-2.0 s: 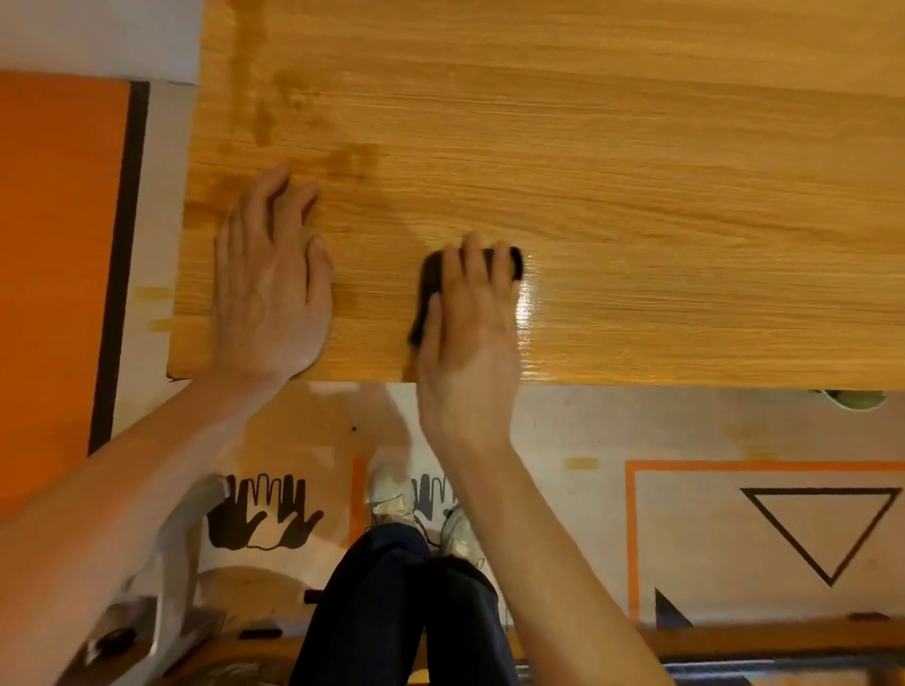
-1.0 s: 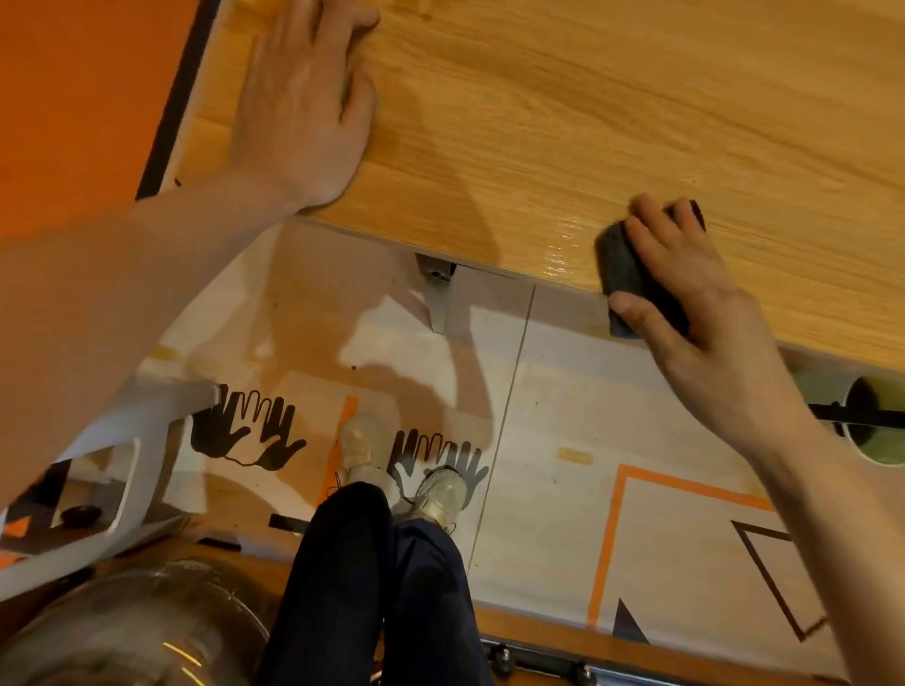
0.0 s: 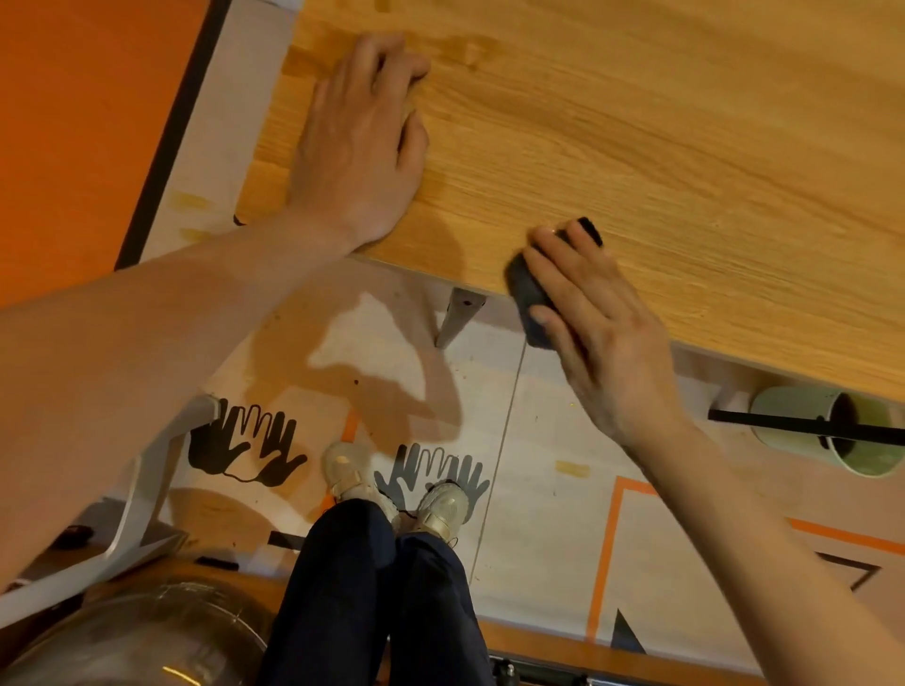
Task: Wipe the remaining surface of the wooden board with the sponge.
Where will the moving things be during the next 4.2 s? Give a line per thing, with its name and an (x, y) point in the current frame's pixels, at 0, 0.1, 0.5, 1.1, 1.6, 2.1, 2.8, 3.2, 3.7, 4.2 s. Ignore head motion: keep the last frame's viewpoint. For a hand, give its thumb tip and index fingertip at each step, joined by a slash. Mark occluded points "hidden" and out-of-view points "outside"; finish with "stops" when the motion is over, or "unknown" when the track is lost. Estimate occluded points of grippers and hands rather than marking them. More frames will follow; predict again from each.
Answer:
dark gray sponge: (554, 283) (613, 291) (452, 185) (471, 206) (492, 237) (470, 259) (415, 240) (256, 194) (282, 97) (308, 56)
left hand: (415, 103)/(417, 61) (406, 109)/(410, 54) (302, 111)/(315, 66) (287, 113)/(314, 69) (288, 122)/(314, 66) (253, 163)/(245, 94) (235, 232)/(248, 187) (206, 251)/(208, 216) (246, 238)/(244, 205) (275, 141)/(233, 122)
right hand: (542, 303)/(539, 249) (600, 294)/(601, 243) (436, 181)/(439, 138) (456, 201)/(463, 152) (478, 236)/(489, 188) (447, 284)/(454, 213) (405, 285)/(383, 228) (211, 189)/(249, 198) (234, 88)/(261, 111) (286, 68)/(266, 19)

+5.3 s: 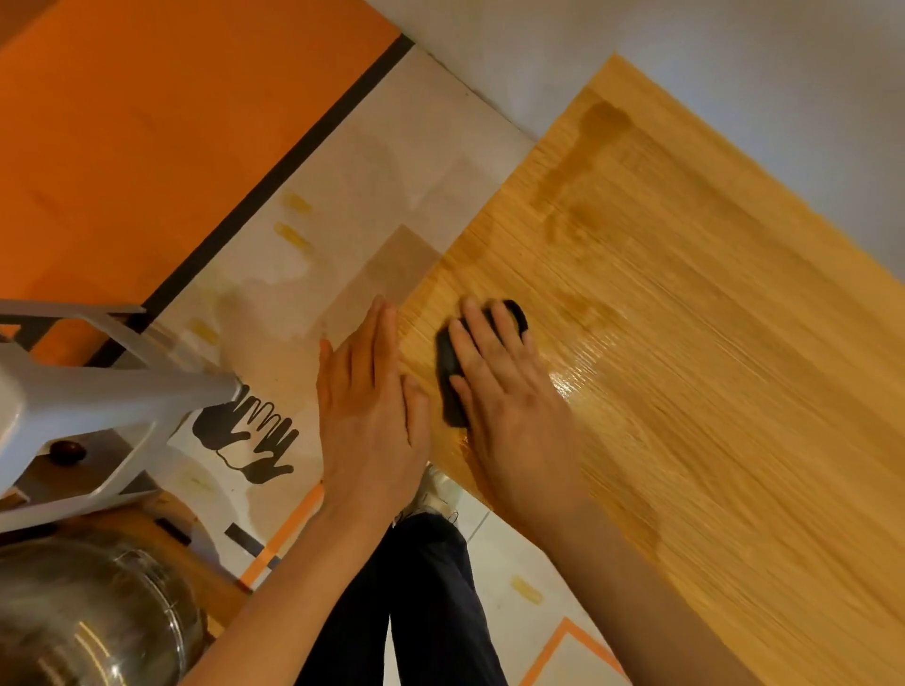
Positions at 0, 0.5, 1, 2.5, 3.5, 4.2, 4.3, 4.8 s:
dark gray sponge: (478, 361) (511, 335) (585, 309) (462, 249) (590, 193) (599, 318) (646, 257) (703, 193)
left hand: (404, 372)/(384, 303) (438, 335)/(427, 269) (440, 342)/(421, 273) (448, 338)/(415, 275) (458, 331)/(425, 255) (500, 254)/(481, 193) stops
right hand: (463, 373)/(464, 321) (491, 343)/(502, 291) (568, 309)/(587, 261) (426, 224)/(460, 249) (577, 186)/(595, 146) (583, 327)/(580, 275) (634, 257)/(638, 211) (688, 189)/(697, 153)

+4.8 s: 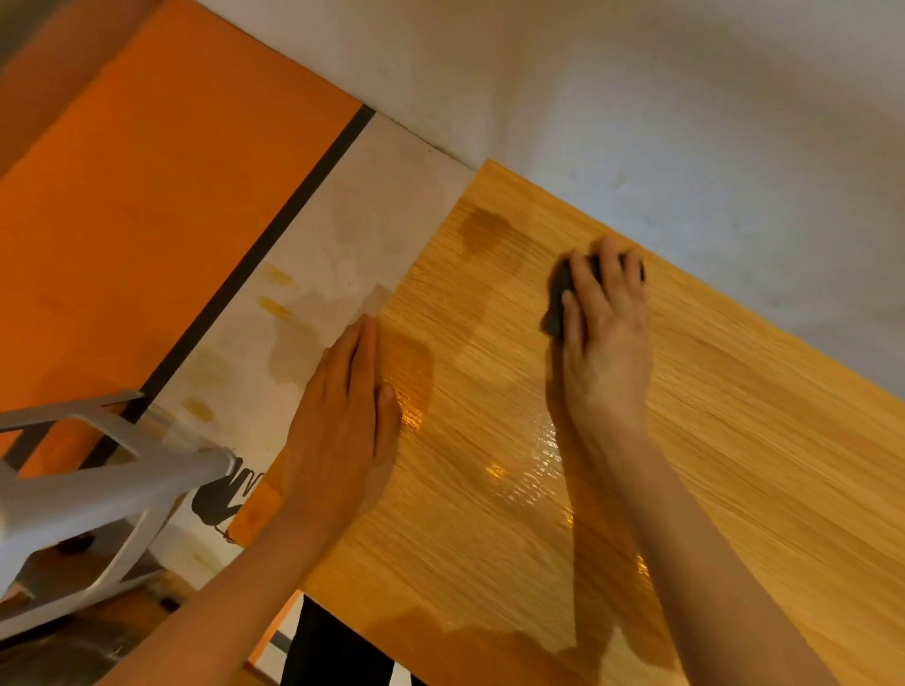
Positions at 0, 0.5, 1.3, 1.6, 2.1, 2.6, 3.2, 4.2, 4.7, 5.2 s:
dark gray sponge: (591, 294) (568, 324) (512, 221) (558, 213) (471, 209) (439, 239) (405, 314) (364, 570) (421, 561) (429, 579)
left hand: (385, 379)/(362, 323) (380, 379)/(364, 327) (407, 362)/(386, 304) (406, 360)/(385, 302) (405, 368)/(380, 300) (275, 488)/(268, 427) (234, 545)/(237, 494) (362, 554)/(388, 519) (419, 563)/(414, 489) (401, 585)/(421, 534)
right hand: (571, 294)/(582, 253) (555, 327)/(585, 285) (494, 220)/(513, 179) (555, 185)/(564, 199) (399, 216)/(430, 241) (413, 224)/(417, 207) (389, 333)/(398, 282) (353, 621)/(393, 548) (405, 630)/(433, 567) (430, 661)/(426, 598)

